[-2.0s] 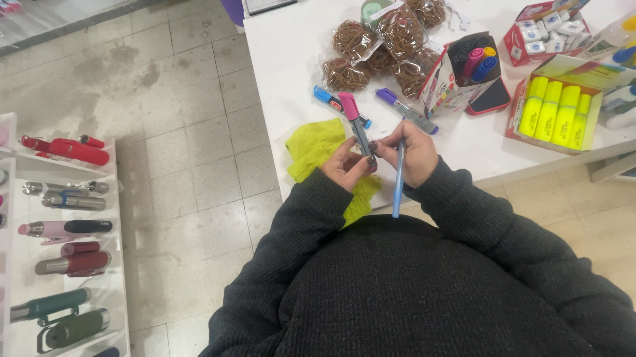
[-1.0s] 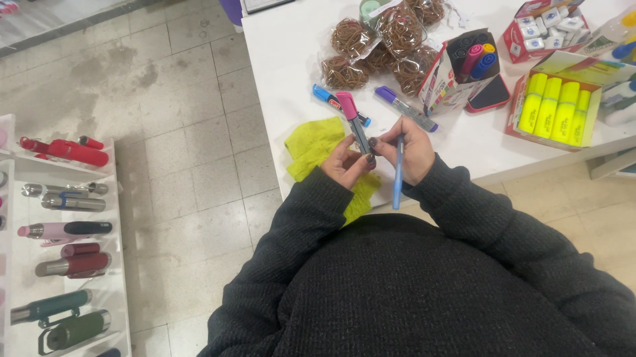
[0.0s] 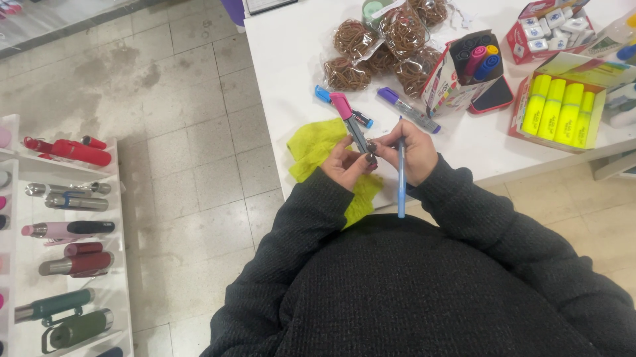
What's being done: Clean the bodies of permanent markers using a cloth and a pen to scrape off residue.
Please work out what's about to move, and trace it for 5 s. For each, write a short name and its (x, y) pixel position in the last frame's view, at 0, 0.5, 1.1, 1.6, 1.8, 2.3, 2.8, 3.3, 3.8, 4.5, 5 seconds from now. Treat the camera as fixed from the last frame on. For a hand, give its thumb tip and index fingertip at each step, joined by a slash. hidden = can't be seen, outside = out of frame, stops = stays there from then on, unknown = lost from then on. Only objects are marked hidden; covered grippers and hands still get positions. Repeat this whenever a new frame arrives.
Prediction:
pink-capped gray marker: (352, 126) (352, 126) (353, 126) (353, 126) (354, 126) (368, 128) (375, 131) (373, 129) (372, 129) (377, 131) (372, 125)
left hand: (372, 156)/(356, 133) (371, 157)/(357, 134) (372, 157)/(358, 134) (373, 158)/(359, 134) (374, 159)/(359, 135) (379, 163)/(367, 136) (380, 164)/(369, 136) stops
right hand: (372, 147)/(382, 143) (374, 145)/(385, 143) (377, 144)/(387, 141) (375, 143)/(387, 141) (378, 142)/(388, 140) (384, 153)/(381, 147) (380, 159)/(388, 156) (379, 155)/(387, 154) (384, 152)/(381, 145) (389, 154)/(391, 149) (386, 150)/(384, 150)

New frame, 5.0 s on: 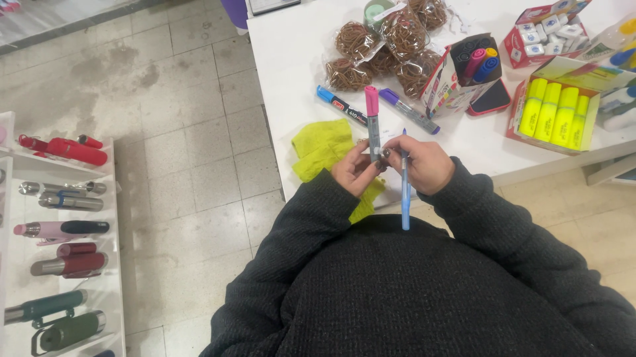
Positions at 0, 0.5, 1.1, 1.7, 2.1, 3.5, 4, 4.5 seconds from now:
pink-capped gray marker: (374, 125) (374, 124) (351, 121) (354, 119) (380, 128) (380, 135) (379, 138) (375, 140)
light blue ballpoint pen: (405, 179) (400, 177) (406, 146) (400, 151) (398, 153) (396, 158) (395, 157) (391, 164)
left hand: (381, 163)/(374, 136) (377, 163)/(369, 139) (365, 153)/(361, 132) (364, 152)/(360, 131) (375, 161)/(373, 143) (382, 168)/(379, 156) stops
right hand: (387, 150)/(385, 149) (388, 152)/(389, 151) (395, 118)/(387, 112) (385, 131)/(385, 120) (381, 137)/(385, 113) (380, 142)/(385, 122) (378, 143)/(384, 124) (373, 151)/(380, 127)

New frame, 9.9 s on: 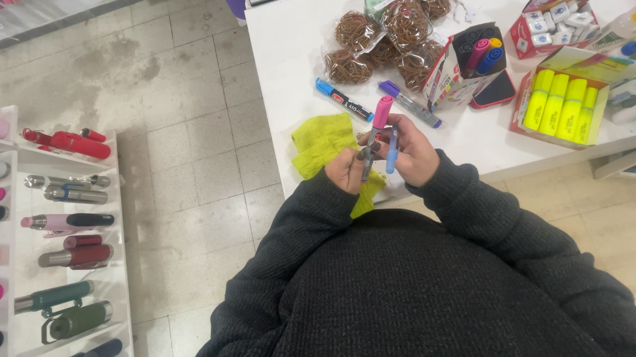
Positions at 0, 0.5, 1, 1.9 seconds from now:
pink-capped gray marker: (376, 135) (380, 126) (354, 124) (355, 127)
light blue ballpoint pen: (393, 147) (398, 161) (416, 178) (402, 154)
left hand: (364, 153)/(367, 163) (374, 158)/(373, 150) (368, 151)/(352, 128) (371, 154)/(356, 133)
right hand: (373, 144)/(374, 120) (380, 139)/(384, 115) (410, 166)/(407, 151) (399, 142)/(400, 135)

